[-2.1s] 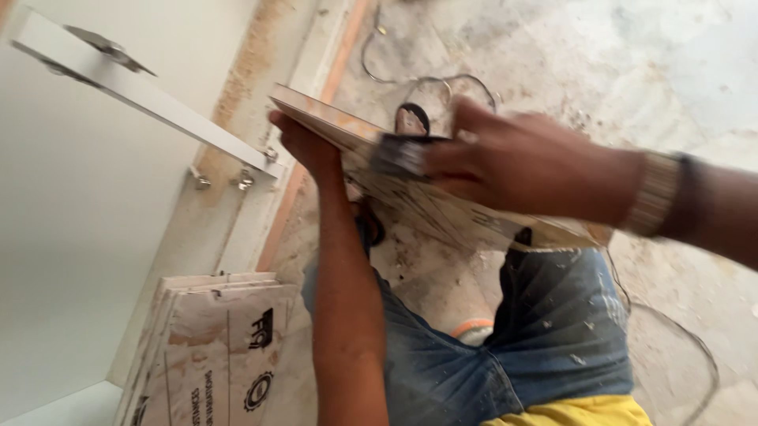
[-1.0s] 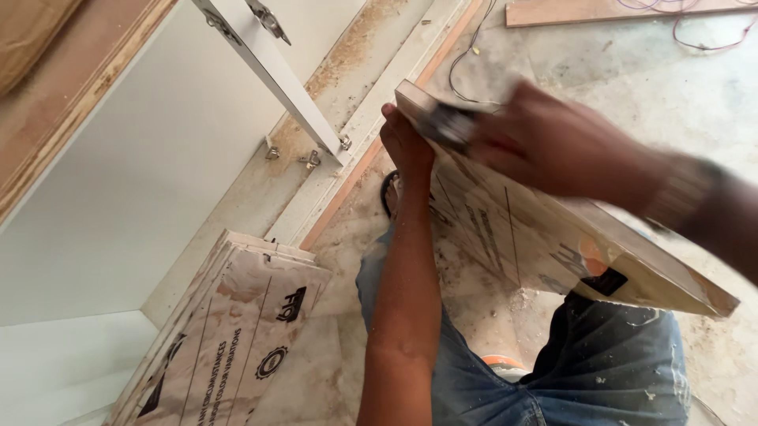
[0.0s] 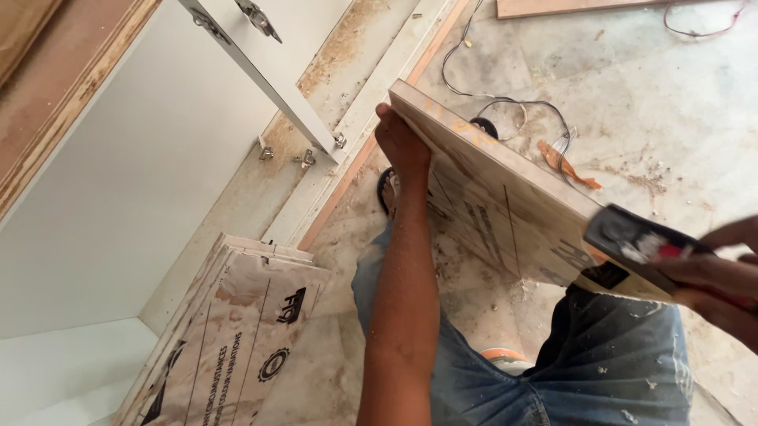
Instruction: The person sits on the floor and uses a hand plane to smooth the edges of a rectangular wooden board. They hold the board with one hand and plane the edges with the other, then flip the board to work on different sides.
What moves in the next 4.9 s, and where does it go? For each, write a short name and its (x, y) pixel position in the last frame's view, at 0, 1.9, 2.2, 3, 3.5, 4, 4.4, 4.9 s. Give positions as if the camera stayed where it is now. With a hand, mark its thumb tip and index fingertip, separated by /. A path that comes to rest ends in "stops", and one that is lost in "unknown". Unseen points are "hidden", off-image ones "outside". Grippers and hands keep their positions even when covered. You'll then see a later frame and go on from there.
plywood board: (509, 211) (500, 208) (510, 211) (545, 218) (555, 222) (555, 202) (534, 203) (484, 212)
black and red hand plane: (651, 252) outside (734, 268) (704, 264) (720, 275) (744, 294) (661, 247) (575, 159)
left hand: (378, 110)/(416, 119) (641, 295)/(661, 262) (662, 313)/(695, 300) (590, 184)/(547, 169) (613, 196)/(564, 176) (552, 136)/(512, 120) (451, 88)/(426, 54) (370, 79)/(358, 65)
right hand: (661, 285)/(639, 250) outside outside/(739, 263) (734, 315)/(705, 278) (728, 312)/(708, 272) (751, 332)/(718, 290) (702, 294)/(668, 255) (609, 203)/(592, 183)

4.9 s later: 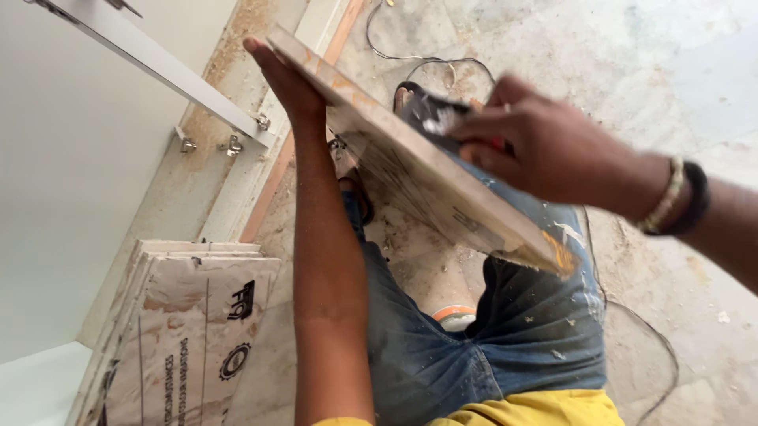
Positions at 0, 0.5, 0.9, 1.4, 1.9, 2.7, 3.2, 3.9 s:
plywood board: (409, 178) (410, 177) (409, 177) (397, 177) (413, 185) (429, 172) stops
black and red hand plane: (448, 124) (604, 257) (506, 200) (460, 176) (575, 272) (464, 142) (614, 261) (514, 174)
left hand: (253, 55)/(247, 37) (260, 52)/(299, 27) (259, 44)/(282, 15) (247, 40)/(279, 17) (255, 41)/(304, 53) (276, 30)/(321, 50) (268, 37)/(319, 54) (269, 51)/(317, 53)
right hand: (482, 167)/(470, 147) (636, 305)/(613, 270) (546, 252)/(527, 217) (486, 214)/(470, 190) (578, 312)/(557, 268) (479, 179)/(475, 161) (591, 267)/(577, 232) (540, 221)/(526, 189)

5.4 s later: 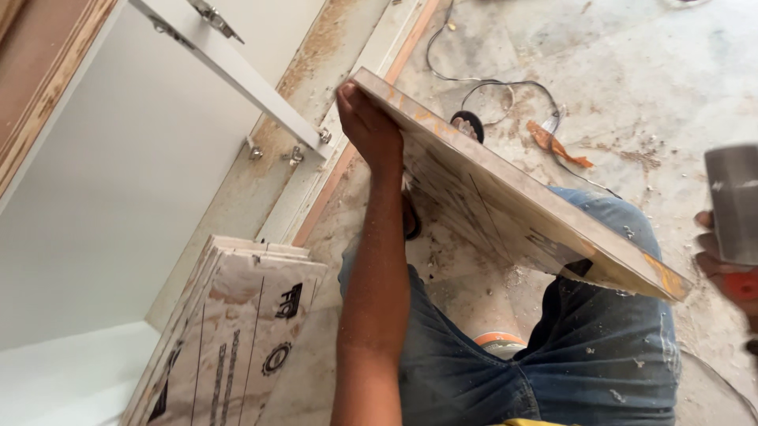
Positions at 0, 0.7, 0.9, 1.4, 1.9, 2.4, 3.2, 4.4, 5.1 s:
plywood board: (497, 207) (505, 190) (507, 192) (511, 187) (542, 188) (524, 227) (505, 198) (474, 159) (457, 169)
black and red hand plane: (737, 219) (701, 244) (688, 240) (676, 245) (709, 253) hidden hidden hidden hidden
left hand: (348, 83)/(366, 88) (632, 277)/(652, 246) (649, 289)/(677, 262) (682, 296)/(699, 277) (722, 308)/(706, 266) (702, 319)/(638, 294) (599, 197)/(595, 156) (328, 126)/(329, 116) (290, 123)/(296, 130)
right hand: outside/(719, 213) (726, 249)/(679, 243) (713, 247)/(665, 249) (702, 244)/(649, 250) (724, 255)/(688, 249) (633, 291)/(632, 294) (732, 231)/(714, 191) unknown

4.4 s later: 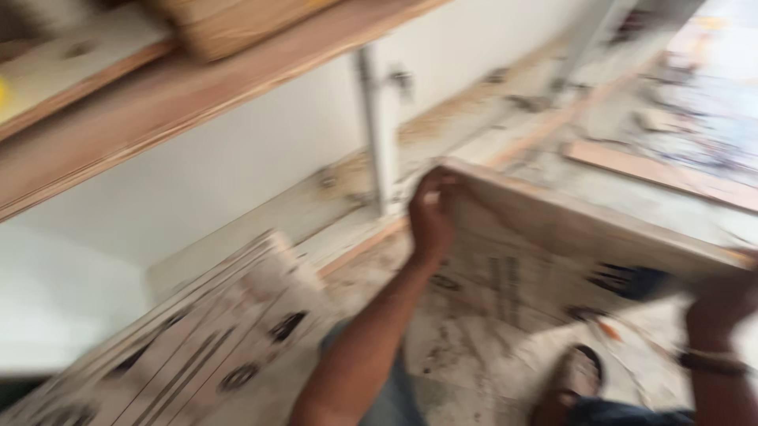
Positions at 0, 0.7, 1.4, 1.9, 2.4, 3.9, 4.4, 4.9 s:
plywood board: (557, 254) (540, 256) (580, 268) (554, 258) (583, 255) (566, 265) (559, 258) (529, 261)
left hand: (447, 186)/(449, 179) (417, 173)/(417, 180) (483, 256)/(463, 244) (470, 253)/(464, 249) (533, 236)/(509, 213) (469, 238)/(446, 217) (499, 273)/(450, 236) (443, 272)/(422, 258)

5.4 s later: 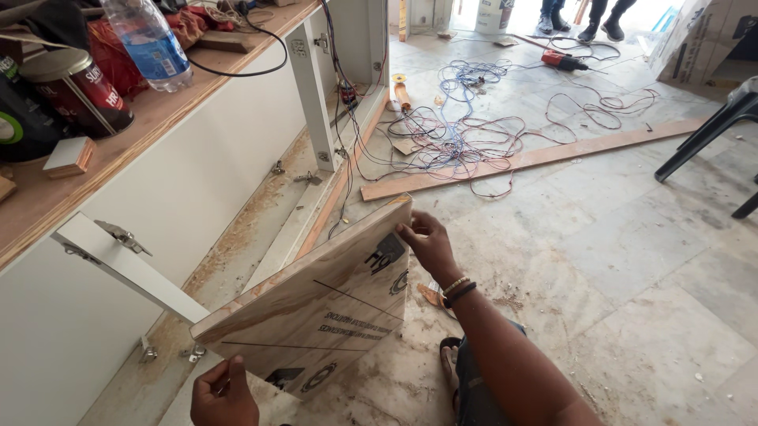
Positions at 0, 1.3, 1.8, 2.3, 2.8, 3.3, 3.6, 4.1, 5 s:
plywood board: (326, 305) (341, 306) (329, 309) (341, 312) (335, 312) stops
left hand: (237, 359)/(228, 366) (230, 344)/(244, 364) (216, 348)/(219, 336) (227, 343)/(232, 335) (229, 338)/(234, 332) (233, 345)/(237, 339) (240, 348)/(241, 343) (224, 349)/(241, 347) (233, 345)/(247, 345)
right hand: (399, 227)/(406, 216) (422, 226)/(420, 227) (408, 220)/(402, 219) (412, 223)/(405, 225) stops

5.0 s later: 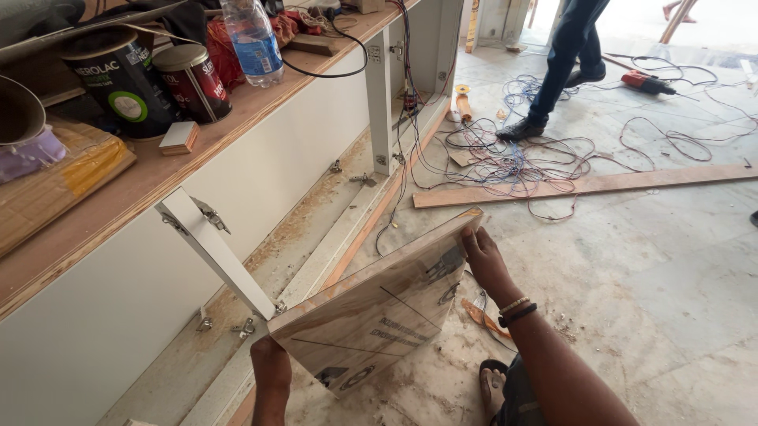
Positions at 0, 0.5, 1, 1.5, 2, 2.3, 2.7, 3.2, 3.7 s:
left hand: (283, 329)/(294, 331) (278, 326)/(291, 325) (285, 356)/(297, 354) (286, 359)/(296, 352) (283, 350)/(292, 344) (273, 333)/(289, 328) (268, 329)/(283, 322) (279, 333)/(294, 324) (273, 334)/(280, 329)

